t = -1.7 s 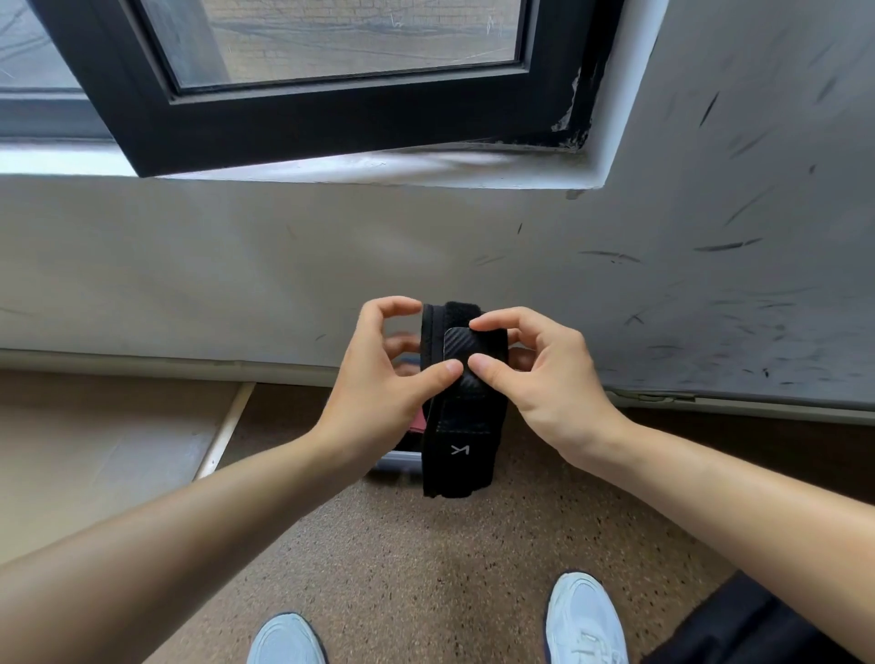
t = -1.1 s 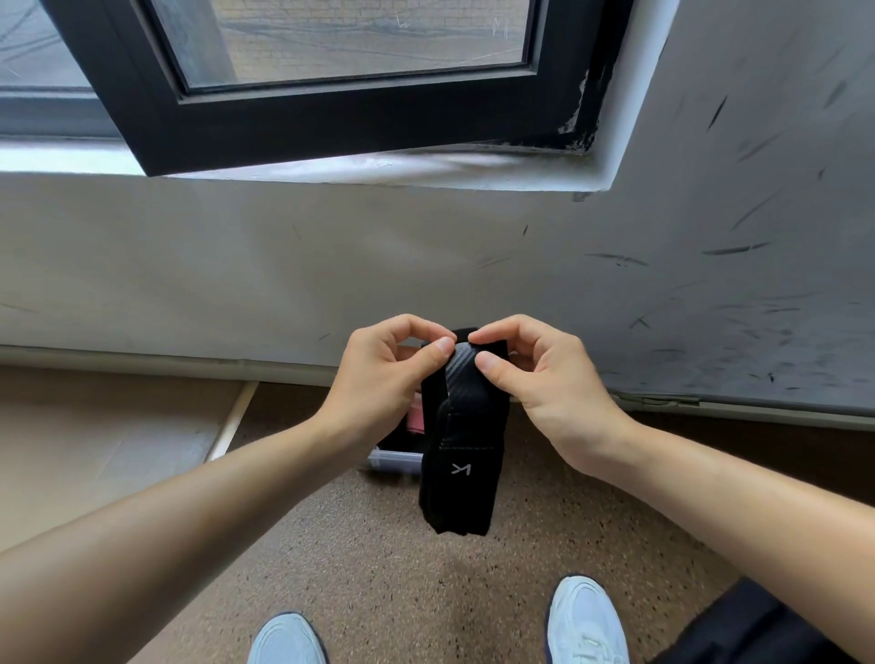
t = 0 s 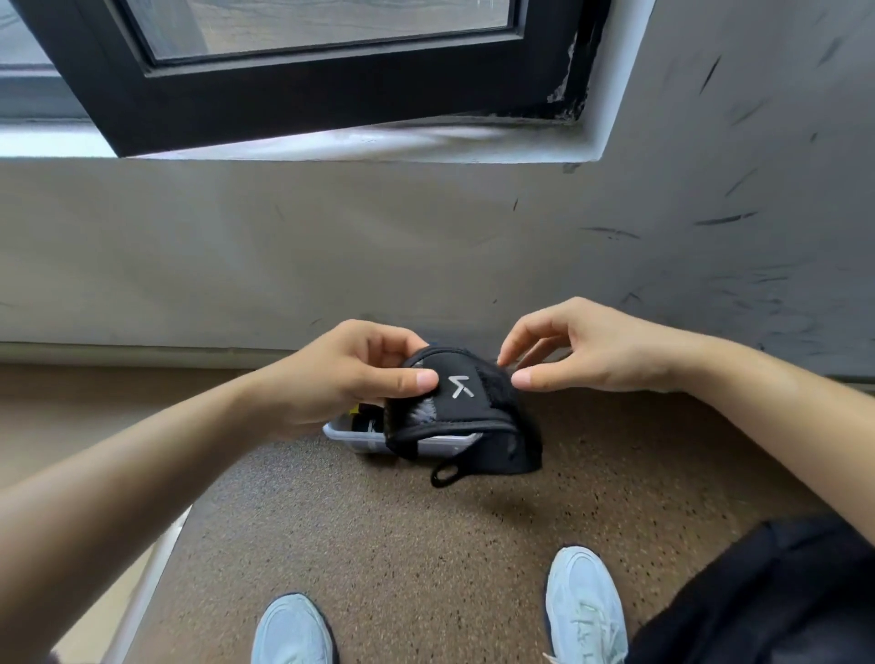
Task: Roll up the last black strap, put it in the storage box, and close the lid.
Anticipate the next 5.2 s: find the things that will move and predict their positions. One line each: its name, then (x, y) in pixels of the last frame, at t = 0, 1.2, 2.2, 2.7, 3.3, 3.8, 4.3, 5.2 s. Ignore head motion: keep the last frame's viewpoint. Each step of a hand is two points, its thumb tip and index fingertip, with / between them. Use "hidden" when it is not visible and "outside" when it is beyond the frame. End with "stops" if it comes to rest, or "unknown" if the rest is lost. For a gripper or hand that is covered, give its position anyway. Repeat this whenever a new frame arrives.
black strap with loop ends: (462, 411) (465, 416) (466, 419) (458, 409) (450, 401) (474, 390) (458, 394) (411, 315)
left hand: (432, 386)/(435, 382) (449, 319)/(444, 325) (456, 338)/(456, 311) (457, 339)/(458, 322) (451, 341)/(448, 303) (463, 319)/(472, 312) (452, 329)/(448, 294) (410, 219)/(416, 225)
right hand: (512, 382)/(504, 368) (474, 350)/(462, 324) (478, 330)/(469, 306) (475, 352)/(465, 333) (476, 322)/(460, 307) (483, 327)/(475, 293) (481, 300)/(454, 296) (420, 254)/(414, 215)

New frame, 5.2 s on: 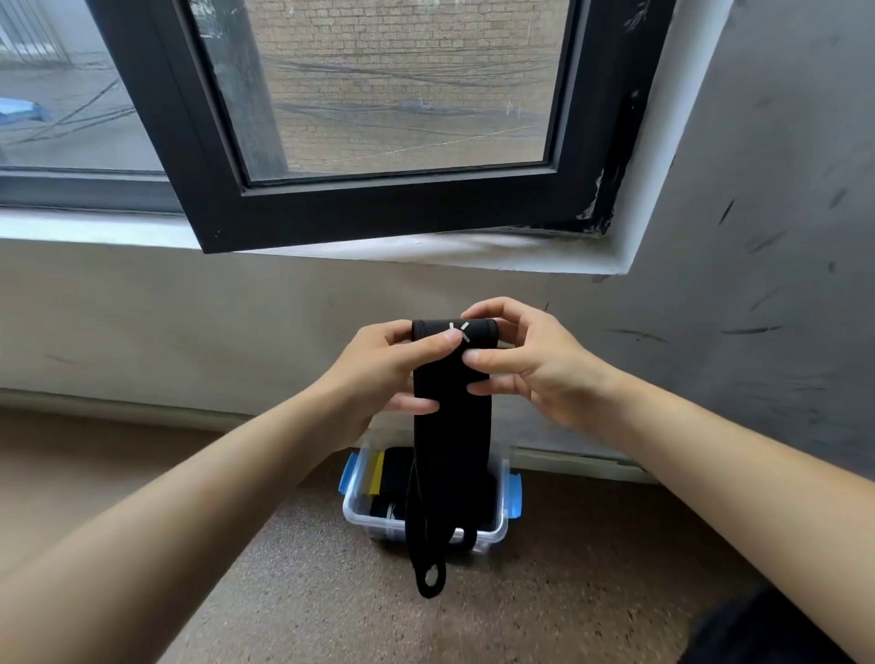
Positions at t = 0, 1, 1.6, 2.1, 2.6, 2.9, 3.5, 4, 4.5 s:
black strap with loop ends: (453, 418) (477, 414) (489, 406) (478, 412) (477, 401) (478, 404) (470, 403) (473, 397) (477, 391)
left hand: (459, 332)/(460, 333) (473, 345)/(477, 348) (477, 374)/(475, 329) (480, 331)/(491, 339) (482, 377)/(471, 322) (499, 378)/(478, 317) (478, 371)/(466, 332) (474, 375)/(471, 334) (458, 359)/(462, 331)
right hand: (464, 360)/(461, 326) (485, 370)/(485, 330) (500, 339)/(482, 339) (493, 372)/(491, 328) (496, 341)/(475, 340) (491, 363)/(476, 342) (497, 353)/(480, 341) (507, 348)/(492, 315) (495, 375)/(490, 319)

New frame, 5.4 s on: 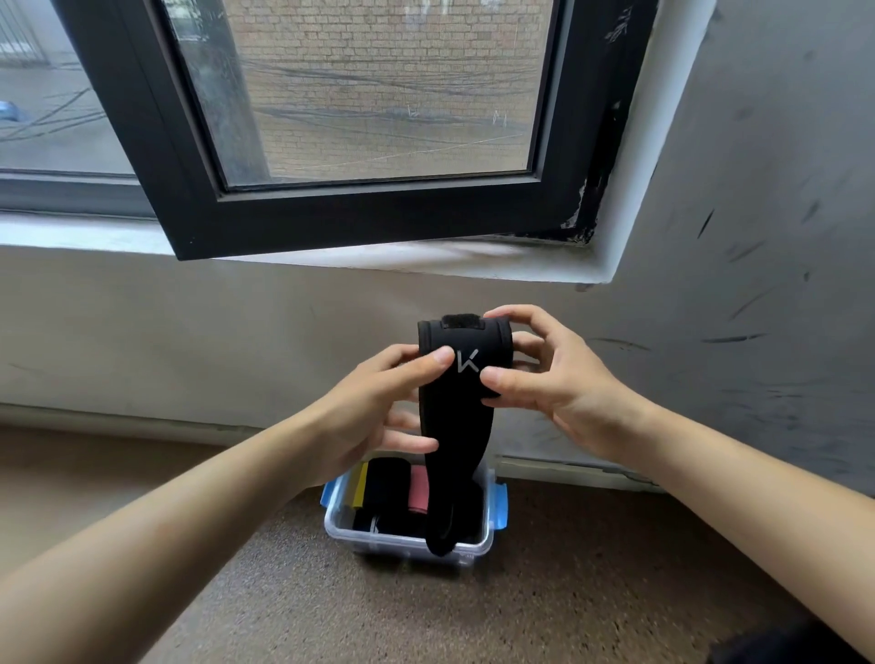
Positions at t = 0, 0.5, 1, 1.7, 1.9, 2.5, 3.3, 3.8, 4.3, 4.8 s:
black strap with loop ends: (462, 383) (461, 386) (469, 361) (459, 363) (460, 375) (432, 417) (437, 472) (439, 481) stops
clear plastic lid with blue handle: (405, 446) (405, 446) (405, 446) (405, 446) (405, 446) (405, 446) (405, 446) (405, 446) (405, 446) (378, 409)
left hand: (449, 358)/(454, 362) (452, 369)/(445, 342) (451, 377)/(454, 349) (448, 406)/(443, 325) (447, 404)/(448, 338) (441, 427)/(406, 401) (439, 476)/(420, 463) (415, 491)/(417, 465) (404, 517)/(399, 481) (400, 520)/(400, 481)
right hand: (484, 383)/(484, 325) (482, 377)/(460, 349) (485, 379)/(481, 323) (487, 350)/(462, 343) (480, 377)/(466, 338) (460, 423)/(452, 406) (438, 493)/(445, 463) (449, 502)/(444, 463) (435, 516)/(432, 484) (464, 448)/(466, 433)

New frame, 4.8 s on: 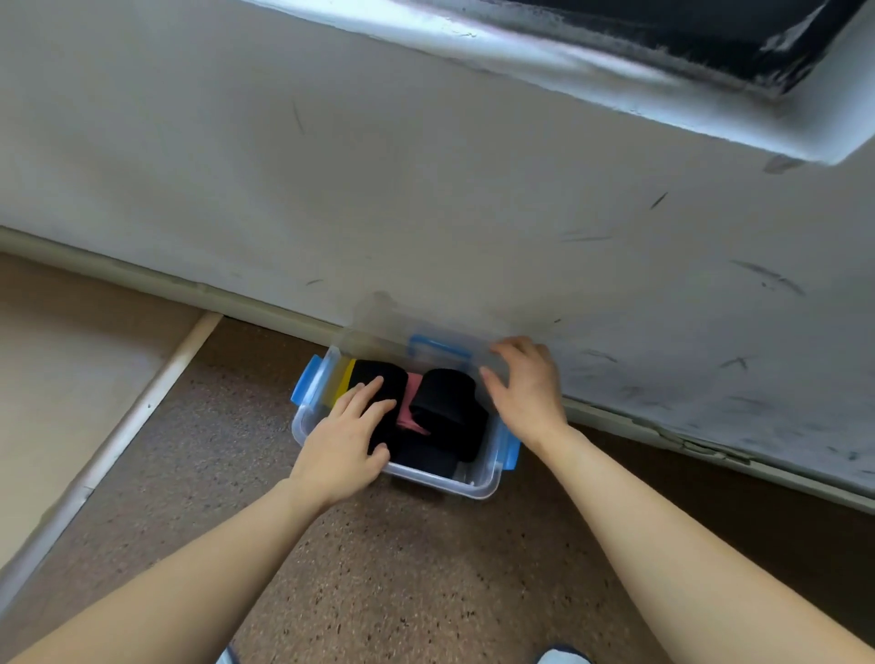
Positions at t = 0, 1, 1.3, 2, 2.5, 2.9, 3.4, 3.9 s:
clear plastic lid with blue handle: (437, 345) (456, 352) (421, 371) (404, 434) (414, 425) stops
left hand: (388, 440)/(395, 392) (378, 453)/(387, 407) (277, 340)/(294, 345) (302, 428)/(288, 413) (329, 403)/(328, 363) (324, 400)/(320, 380) (323, 400)/(287, 371) (336, 398)/(317, 366)
right hand: (486, 370)/(490, 352) (523, 342)/(522, 335) (503, 409)/(510, 389) (469, 478)/(472, 449) (491, 448)/(512, 404) (485, 462)/(510, 411) (490, 446)/(527, 430) (492, 446)/(513, 441)

